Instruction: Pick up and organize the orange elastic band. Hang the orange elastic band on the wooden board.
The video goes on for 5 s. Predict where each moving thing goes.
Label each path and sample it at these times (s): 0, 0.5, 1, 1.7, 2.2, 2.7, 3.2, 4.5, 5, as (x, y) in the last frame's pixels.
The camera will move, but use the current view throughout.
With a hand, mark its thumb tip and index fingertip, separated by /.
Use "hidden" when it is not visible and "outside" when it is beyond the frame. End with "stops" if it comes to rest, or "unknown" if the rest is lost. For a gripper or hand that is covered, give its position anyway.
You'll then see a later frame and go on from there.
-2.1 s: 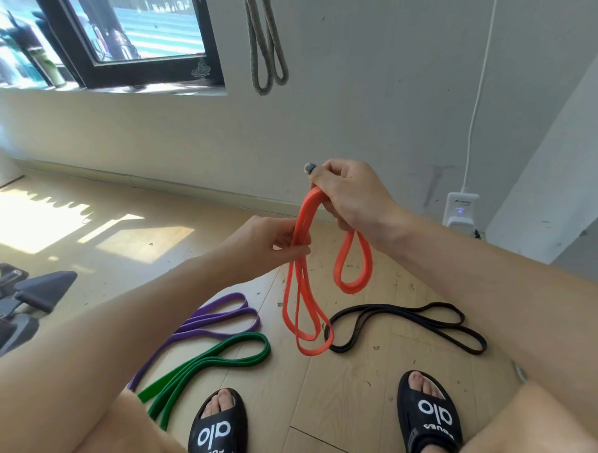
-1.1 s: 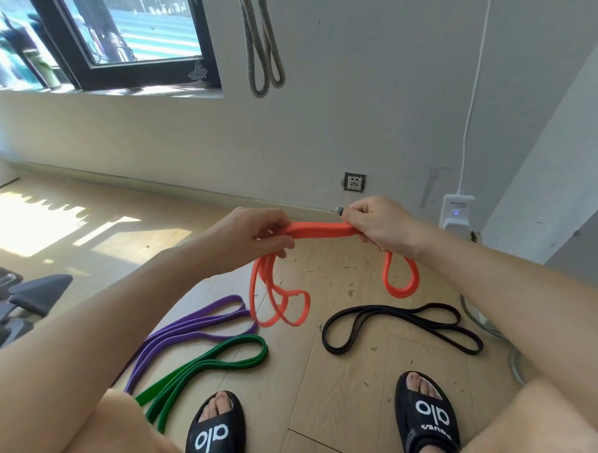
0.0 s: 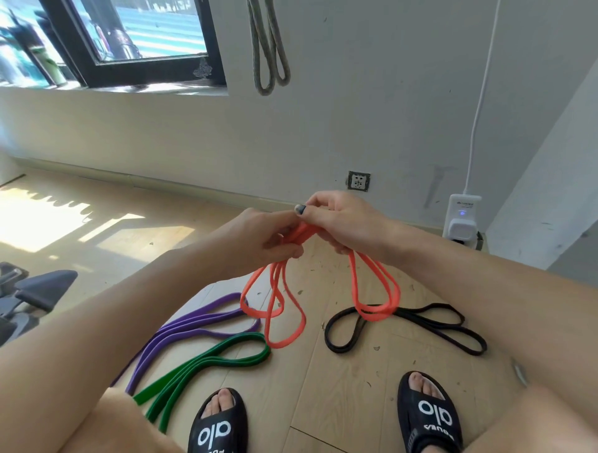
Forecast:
orange elastic band: (301, 234) (313, 221) (313, 219) (314, 218) (313, 213) (315, 207) (315, 189) outside outside
left hand: (301, 249)/(301, 240) (298, 250)/(296, 244) (295, 248)/(295, 247) (289, 244)/(292, 240) (286, 236)/(289, 234) (292, 231)/(295, 229) (320, 204)/(324, 205) outside outside
right hand: (296, 206)/(301, 224) (319, 184)/(324, 198) (322, 185)/(326, 203) (332, 186)/(340, 207) (334, 182)/(340, 203) (339, 175)/(344, 198) (308, 158)/(321, 175) outside outside

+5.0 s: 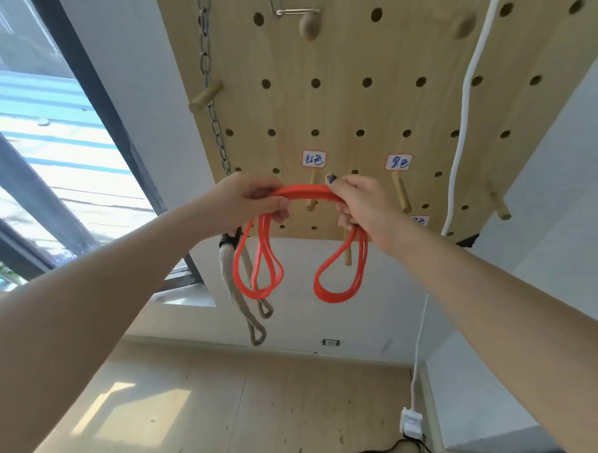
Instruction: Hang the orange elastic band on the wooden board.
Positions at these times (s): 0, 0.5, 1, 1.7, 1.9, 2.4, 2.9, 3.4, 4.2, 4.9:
orange elastic band: (304, 192) (300, 169) (300, 170) (306, 171) (308, 172) (310, 175) (310, 174) (310, 176) (310, 175) (329, 178)
left hand: (286, 202)/(289, 205) (290, 173)/(290, 182) (291, 176)/(286, 180) (292, 187)/(279, 185) (291, 185)/(280, 185) (286, 194)/(289, 189) (286, 193)/(288, 188) (285, 192)/(287, 188) (296, 189)/(286, 184) (327, 158)/(324, 158)
right hand: (325, 175)/(331, 204) (319, 162)/(322, 173) (322, 162)/(327, 180) (325, 173)/(330, 182) (325, 192)/(329, 184) (332, 225)/(340, 223) (340, 234)/(340, 231) (321, 235)/(328, 232) (340, 215)/(343, 212) (341, 209)/(349, 208)

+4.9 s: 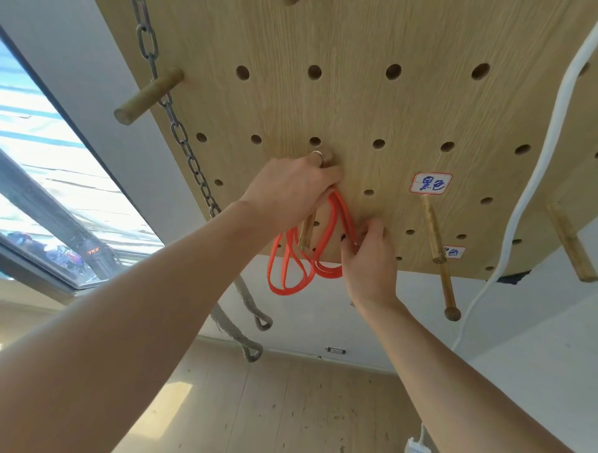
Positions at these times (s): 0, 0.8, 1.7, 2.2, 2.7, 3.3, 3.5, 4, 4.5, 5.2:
orange elastic band: (335, 198) (319, 188) (313, 188) (313, 188) (313, 188) (313, 187) (313, 188) (314, 189) (315, 190) (315, 184)
left hand: (331, 176)/(328, 174) (306, 190)/(311, 178) (274, 220)/(275, 214) (288, 229)/(279, 227) (300, 236)/(282, 236) (287, 224)/(281, 226) (298, 235)/(280, 230) (297, 251)/(273, 258) (286, 372)/(276, 365) (291, 245)/(288, 253)
right hand: (349, 235)/(359, 234) (338, 211)/(346, 210) (334, 212)/(342, 205) (331, 225)/(344, 222) (330, 231)/(344, 228) (326, 240)/(337, 233) (332, 244)/(343, 239) (346, 267)/(355, 261) (376, 366)/(389, 353) (308, 282)/(294, 253)

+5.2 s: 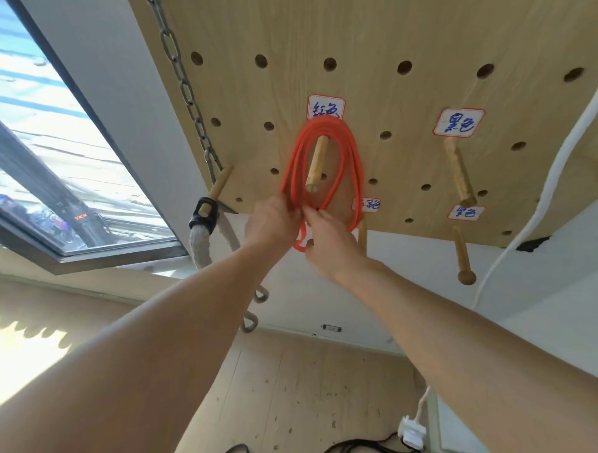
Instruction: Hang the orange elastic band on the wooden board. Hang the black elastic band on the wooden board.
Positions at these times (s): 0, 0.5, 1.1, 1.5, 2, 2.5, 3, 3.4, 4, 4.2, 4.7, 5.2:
black elastic band: (364, 444) (364, 444) (364, 444) (364, 444) (364, 444) (364, 444) (364, 444) (364, 444) (364, 444) (364, 444) (356, 443) (352, 436)
left hand: (294, 203)/(290, 212) (278, 204)/(274, 203) (284, 206)/(273, 208) (291, 221)/(283, 216) (286, 214)/(285, 213) (291, 207)/(289, 215) (280, 227)/(283, 224) (275, 284)/(278, 279) outside/(336, 435) outside/(338, 447) outside/(345, 436) (341, 442)/(344, 434)
right hand: (311, 242)/(297, 211) (299, 230)/(284, 199) (303, 238)/(296, 207) (302, 239)/(293, 203) (303, 243)/(294, 216) (311, 240)/(302, 218) (318, 245)/(309, 221) (319, 282)/(314, 260) (381, 446)/(377, 431) outside/(377, 444) outside/(364, 437) (360, 439)/(357, 432)

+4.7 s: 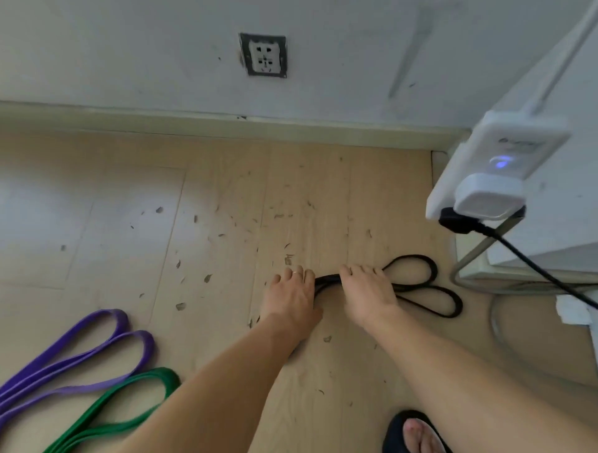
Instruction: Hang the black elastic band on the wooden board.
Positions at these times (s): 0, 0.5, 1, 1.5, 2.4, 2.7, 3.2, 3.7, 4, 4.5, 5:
black elastic band: (329, 280) (319, 266) hidden hidden hidden hidden hidden hidden hidden hidden hidden
left hand: (321, 301)/(308, 273) (297, 279)/(303, 264) unknown
right hand: (355, 297)/(344, 271) (335, 267)/(329, 257) unknown

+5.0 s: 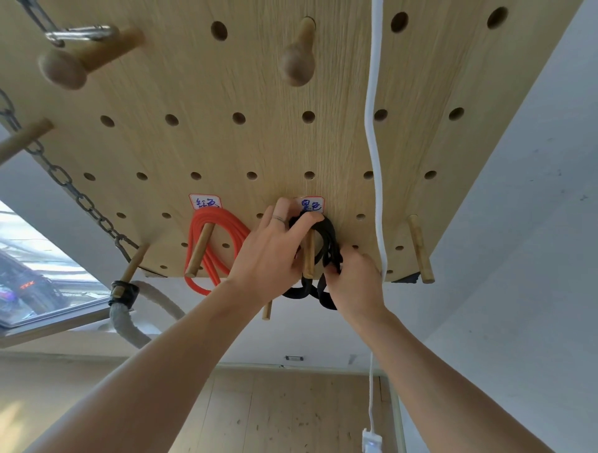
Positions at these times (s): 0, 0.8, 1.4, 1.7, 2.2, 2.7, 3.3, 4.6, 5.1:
left hand: (297, 254)/(314, 216) (308, 249)/(315, 217) (308, 249)/(315, 217) (310, 250)/(315, 218) (310, 250)/(315, 216) (310, 250)/(314, 216) (321, 250)/(314, 219) (289, 267)/(280, 256) (300, 270)/(283, 258)
right hand: (334, 262)/(337, 268) (352, 264)/(351, 259) (351, 258)/(352, 250) (337, 262)/(334, 257) (341, 264)/(337, 264) (344, 260)/(340, 252) (338, 260)/(346, 255) (336, 270)/(347, 261) (333, 272)/(341, 264)

